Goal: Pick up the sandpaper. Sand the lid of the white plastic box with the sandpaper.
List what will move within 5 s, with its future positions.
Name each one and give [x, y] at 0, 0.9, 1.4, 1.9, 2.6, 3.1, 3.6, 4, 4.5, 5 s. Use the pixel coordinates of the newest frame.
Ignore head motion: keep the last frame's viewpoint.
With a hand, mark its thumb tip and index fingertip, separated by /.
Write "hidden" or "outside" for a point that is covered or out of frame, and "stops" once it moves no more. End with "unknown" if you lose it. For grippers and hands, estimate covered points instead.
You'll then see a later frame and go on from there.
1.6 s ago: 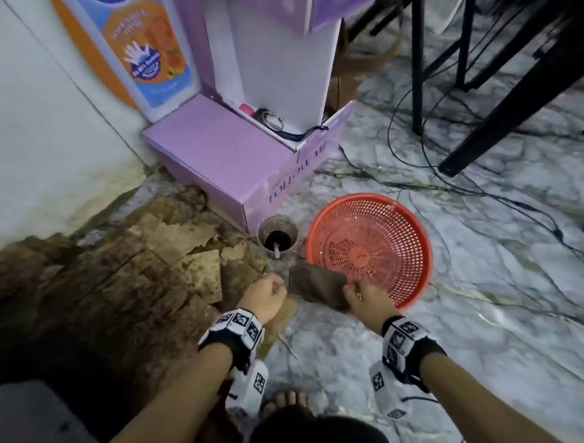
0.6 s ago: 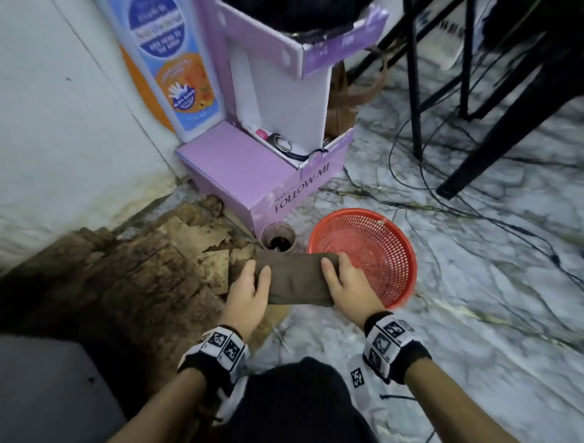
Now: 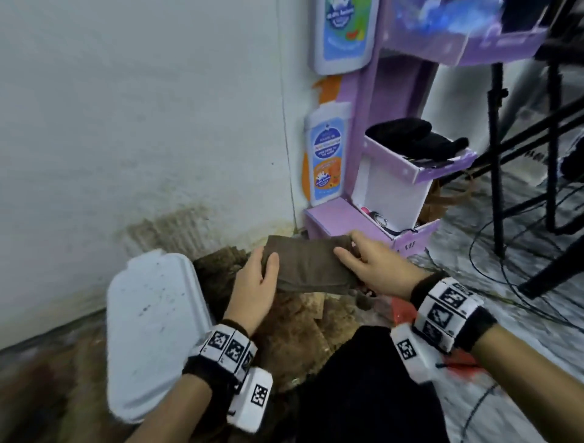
dark brown folded sandpaper: [308, 264] [164, 334] [174, 342] [166, 341] [167, 330] [172, 339] [166, 317] [168, 332] [168, 339] [167, 317]
white lidded plastic box: [155, 331] [155, 331] [155, 331] [155, 331] [212, 320] [213, 320] [216, 317] [213, 319] stops
left hand: [276, 253]/[276, 248] [126, 329]/[130, 338] [160, 301]/[159, 298] [131, 362]/[105, 333] [157, 393]/[109, 349] [160, 395]/[110, 348] [153, 389]/[110, 347] [154, 389]/[111, 348] [156, 387]/[112, 346] [151, 390]/[111, 345]
right hand: [335, 249]/[349, 253] [191, 315]/[199, 318] [188, 357]/[200, 351] [159, 352]/[166, 315] [159, 334]/[163, 298] [165, 351]/[171, 315] [155, 325]/[163, 289] [161, 341]/[166, 302] [154, 348]/[167, 306] [155, 324]/[166, 288]

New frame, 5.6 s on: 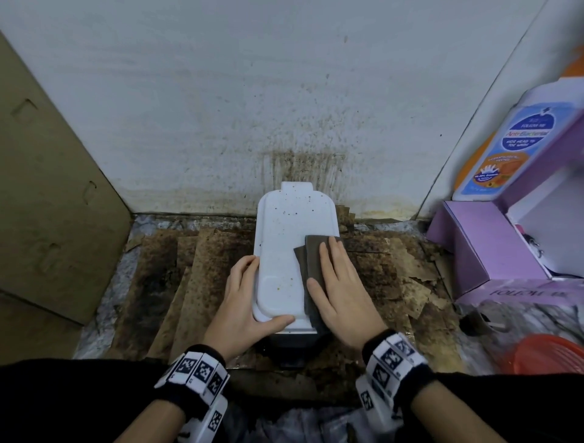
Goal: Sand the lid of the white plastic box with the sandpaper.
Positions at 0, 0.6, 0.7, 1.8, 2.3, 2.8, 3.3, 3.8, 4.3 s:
dark brown folded sandpaper: [318, 276] [312, 209] [313, 213] [311, 209] [318, 281] [316, 255] [317, 229] [324, 301] [323, 280]
right hand: [310, 278]/[325, 242] [306, 208]/[309, 182] [307, 212]/[310, 189] [302, 206]/[308, 188] [305, 291]/[311, 253] [309, 255]/[313, 224] [308, 231]/[315, 204] [319, 308]/[324, 274] [335, 272]/[326, 246]

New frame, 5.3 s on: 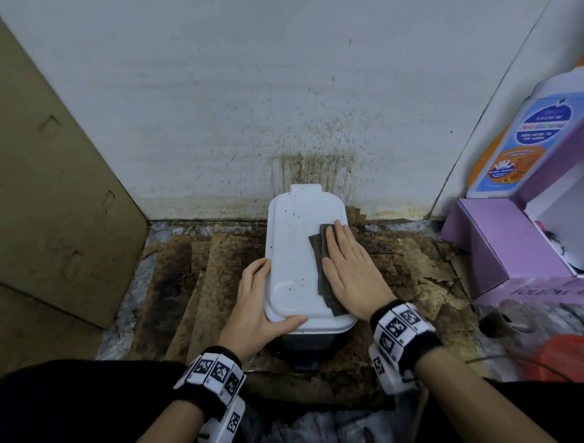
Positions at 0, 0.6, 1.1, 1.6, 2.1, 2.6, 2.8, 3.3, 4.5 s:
dark brown folded sandpaper: [331, 267] [331, 287] [331, 256] [328, 217] [331, 282] [330, 241] [330, 246] [329, 282] [297, 278]
left hand: [304, 314]/[274, 259] [306, 317]/[274, 262] [305, 314]/[275, 259] [306, 315]/[277, 259] [306, 317]/[276, 261] [306, 314]/[276, 259] [306, 316]/[276, 260] [306, 320]/[264, 256] [299, 279]/[279, 243]
right hand: [326, 257]/[331, 227] [326, 282]/[333, 249] [324, 251]/[330, 221] [318, 207]/[325, 193] [325, 281]/[333, 246] [321, 235]/[328, 209] [321, 241]/[331, 214] [323, 278]/[331, 245] [340, 253]/[339, 235]

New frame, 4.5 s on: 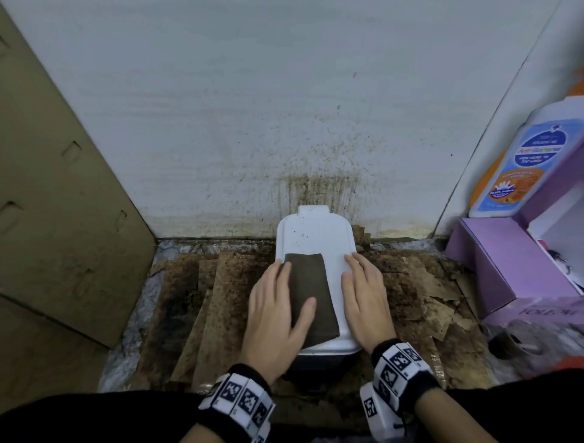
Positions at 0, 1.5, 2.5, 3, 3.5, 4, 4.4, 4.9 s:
dark brown folded sandpaper: [308, 298] [297, 254] [299, 269] [301, 223] [302, 264] [312, 223] [313, 234] [307, 279]
left hand: [310, 300]/[290, 263] [307, 247]/[295, 223] [309, 266]/[299, 237] [309, 215]/[305, 198] [317, 263]/[307, 238] [324, 218]/[319, 198] [326, 233]/[322, 210] [322, 277]/[315, 246]

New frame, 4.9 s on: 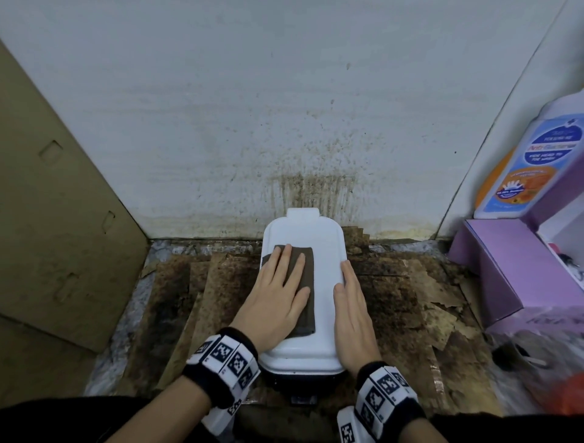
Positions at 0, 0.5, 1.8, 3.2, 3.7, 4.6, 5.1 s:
dark brown folded sandpaper: [291, 290] [284, 245] [280, 317] [274, 318] [272, 331] [324, 324] [286, 329]
left hand: [307, 290]/[301, 254] [296, 242]/[286, 217] [296, 355]/[293, 292] [289, 362]/[285, 294] [290, 375]/[290, 315] [344, 374]/[339, 309] [300, 378]/[295, 310]
right hand: [339, 287]/[344, 260] [337, 286]/[344, 260] [341, 284]/[345, 262] [346, 278]/[340, 259] [349, 279]/[345, 260] [371, 276]/[345, 262] [351, 279]/[333, 263]

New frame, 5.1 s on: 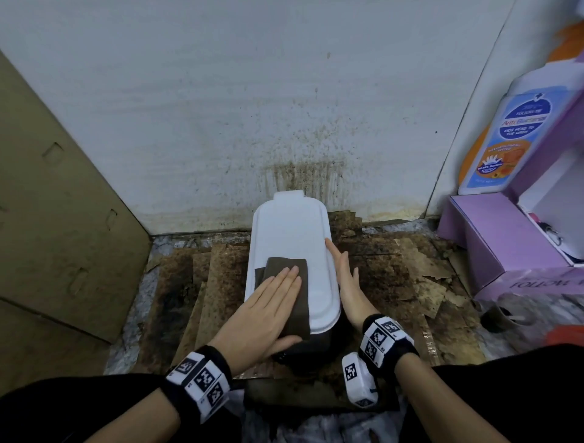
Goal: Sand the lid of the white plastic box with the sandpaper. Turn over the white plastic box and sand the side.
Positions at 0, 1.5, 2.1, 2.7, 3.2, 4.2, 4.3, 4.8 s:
dark brown folded sandpaper: [285, 296] [323, 284] [305, 269] [312, 272] [314, 259] [330, 268] [326, 269] [295, 273]
white lidded plastic box: [291, 268] [296, 264] [298, 267] [298, 267] [297, 268] [294, 265] [283, 265] [243, 264]
left hand: [300, 336]/[292, 279] [349, 322]/[332, 269] [282, 254]/[281, 226] [276, 265]/[272, 239] [275, 267]/[270, 239] [279, 251]/[273, 233] [291, 250]/[283, 226] [258, 255]/[243, 233]
right hand: [340, 247]/[324, 236] [360, 246]/[334, 238] [311, 244]/[311, 228] [292, 280]/[307, 251] [296, 265]/[309, 235] [331, 255]/[329, 241] [327, 256]/[323, 245] [304, 263]/[284, 258]

